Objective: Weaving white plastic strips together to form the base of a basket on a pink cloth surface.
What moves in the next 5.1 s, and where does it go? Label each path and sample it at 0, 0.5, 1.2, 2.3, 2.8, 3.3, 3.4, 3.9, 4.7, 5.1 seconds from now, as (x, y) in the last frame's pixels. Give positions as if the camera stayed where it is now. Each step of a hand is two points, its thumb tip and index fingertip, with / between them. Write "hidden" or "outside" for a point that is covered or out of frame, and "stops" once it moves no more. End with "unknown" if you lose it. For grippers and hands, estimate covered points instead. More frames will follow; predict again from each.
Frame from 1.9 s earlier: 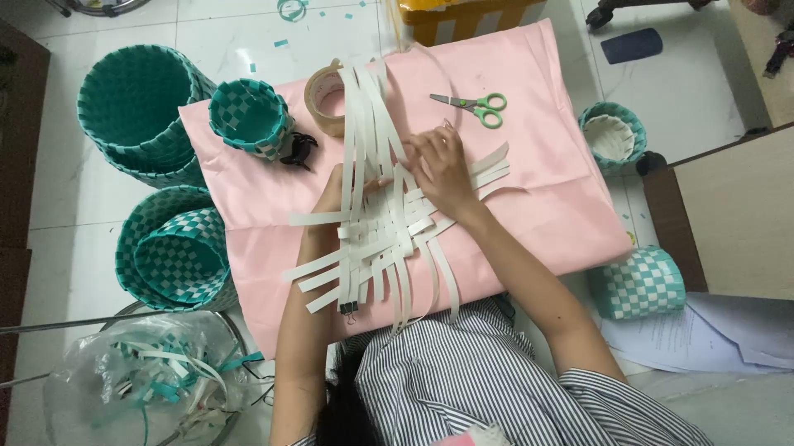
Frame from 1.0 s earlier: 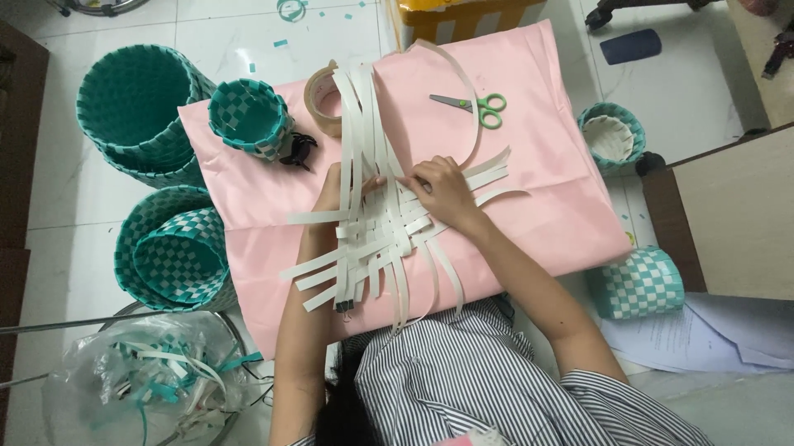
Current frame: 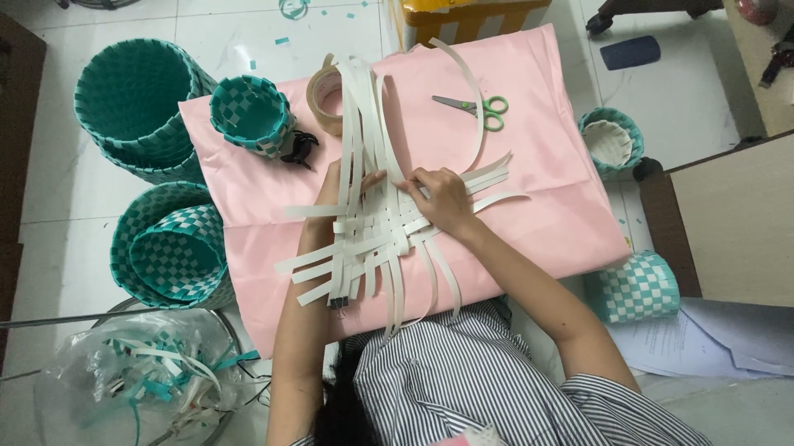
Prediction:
left hand: (384, 172)/(368, 179) (377, 169)/(362, 163) (372, 164)/(368, 150) (368, 156)/(376, 149) (367, 151)/(379, 148) (362, 154)/(378, 146) (382, 180)/(393, 166) (375, 144)/(391, 146) (376, 162)/(373, 180) (396, 174)/(383, 175)
right hand: (399, 185)/(410, 189) (402, 186)/(408, 172) (409, 184)/(388, 169) (407, 181)/(390, 164) (408, 181)/(391, 162) (408, 181)/(392, 162) (405, 181)/(392, 165) (410, 182)/(389, 161) stops

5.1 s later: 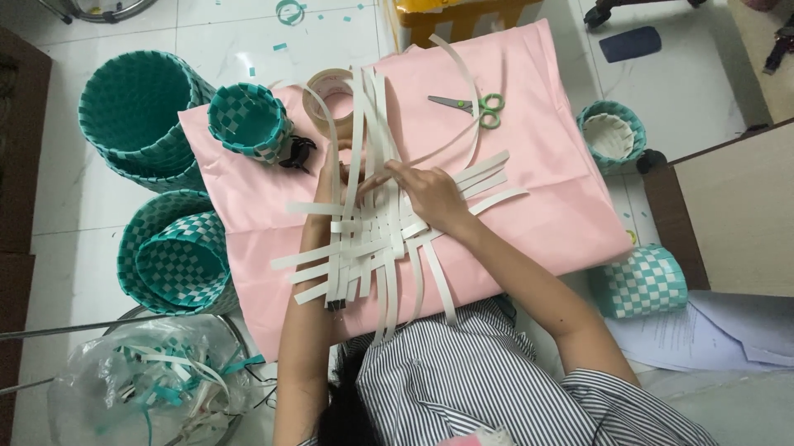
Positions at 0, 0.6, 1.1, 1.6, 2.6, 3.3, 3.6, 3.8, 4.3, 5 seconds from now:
left hand: (388, 175)/(376, 176) (376, 162)/(370, 171) (374, 163)/(368, 173) (378, 165)/(369, 175) (376, 169)/(370, 165) (388, 168)/(385, 157) (401, 173)/(373, 142) (391, 175)/(388, 166) (396, 171)/(389, 154) (386, 179)/(388, 178)
right hand: (403, 181)/(385, 159) (401, 180)/(388, 165) (405, 184)/(389, 166) (400, 179)/(396, 165) (401, 181)/(397, 165) (394, 183)/(392, 149) (398, 187)/(397, 164) (399, 185)/(401, 166) (398, 182)/(410, 176) (404, 171)/(405, 165)

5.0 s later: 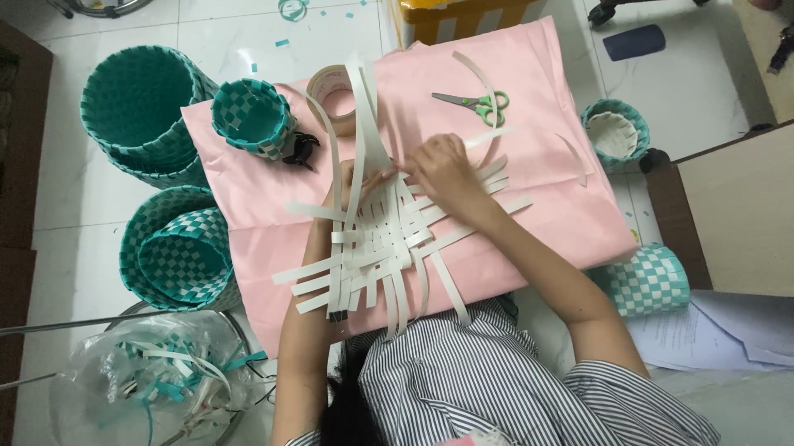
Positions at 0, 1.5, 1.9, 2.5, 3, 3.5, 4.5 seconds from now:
woven white plastic strip base: (378, 233) (366, 237) (365, 239) (364, 240) (366, 245) stops
right hand: (409, 168)/(409, 162) (343, 305)/(332, 297) (356, 310)/(345, 307) (351, 318)/(336, 312) (351, 328)/(345, 321) (400, 173)/(402, 175) (398, 198)/(396, 196)

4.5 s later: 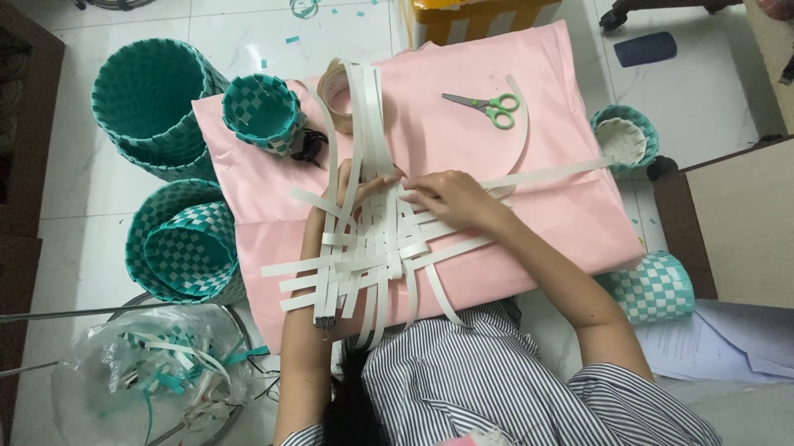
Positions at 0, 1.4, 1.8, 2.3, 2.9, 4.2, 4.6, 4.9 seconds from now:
woven white plastic strip base: (371, 244) (364, 233) (369, 238) (366, 239) (365, 239) (369, 269) (373, 272) (377, 268)
left hand: (400, 174)/(391, 180) (386, 174)/(374, 155) (341, 264)/(336, 244) (332, 280)/(329, 259) (332, 278)/(329, 257) (405, 202)/(396, 184) (407, 202)/(388, 183) (349, 341)/(341, 316)
right hand: (409, 196)/(407, 195) (344, 301)/(336, 293) (345, 324)/(342, 322) (381, 176)/(361, 191) (367, 276)/(357, 259) (405, 219)/(422, 222) (402, 220)/(410, 218) (401, 224)/(414, 224)

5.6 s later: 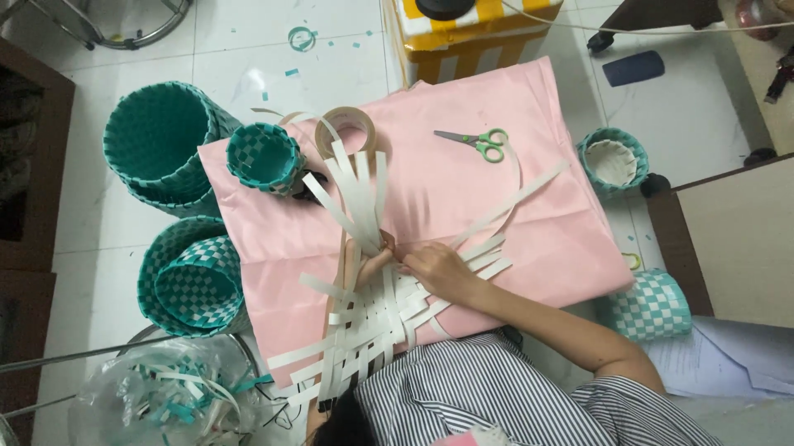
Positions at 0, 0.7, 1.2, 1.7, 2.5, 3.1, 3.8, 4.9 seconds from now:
left hand: (398, 255)/(381, 237) (353, 241)/(370, 234) (328, 260)/(345, 236) (366, 267)/(362, 245) (375, 277)/(367, 250) (382, 277)/(373, 262) (379, 272)/(376, 268) (393, 248)/(387, 247)
right hand: (399, 268)/(408, 268) (407, 266)/(414, 267) (406, 266)/(409, 262) (407, 271)/(378, 267) (410, 270)/(381, 263) (411, 270)/(386, 262) (410, 269)/(385, 260) (416, 265)/(399, 249)

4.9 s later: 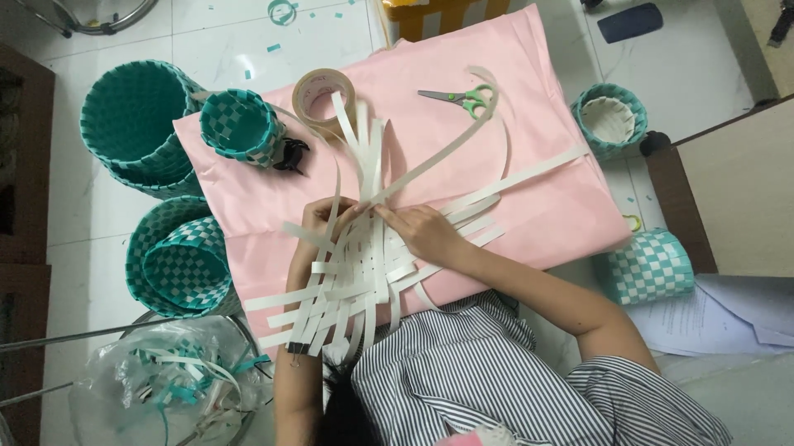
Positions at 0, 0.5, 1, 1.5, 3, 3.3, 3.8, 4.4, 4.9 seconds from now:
woven white plastic strip base: (359, 271) (355, 272) (354, 270) (356, 274) (357, 257) (355, 258) (357, 259) (365, 243) (365, 236)
left hand: (368, 204)/(362, 204) (353, 208)/(348, 209) (356, 204)/(353, 205) (358, 210)/(353, 209) (364, 190)/(368, 198) (370, 199)/(372, 200) (217, 191)/(224, 205) outside outside
right hand: (396, 224)/(377, 207) (391, 223)/(374, 202) (388, 222)/(373, 198) (387, 223)/(372, 199) (388, 209)/(388, 151) (391, 210)/(393, 146) (385, 209)/(385, 180) (388, 203)/(385, 177) (385, 199)/(386, 172)

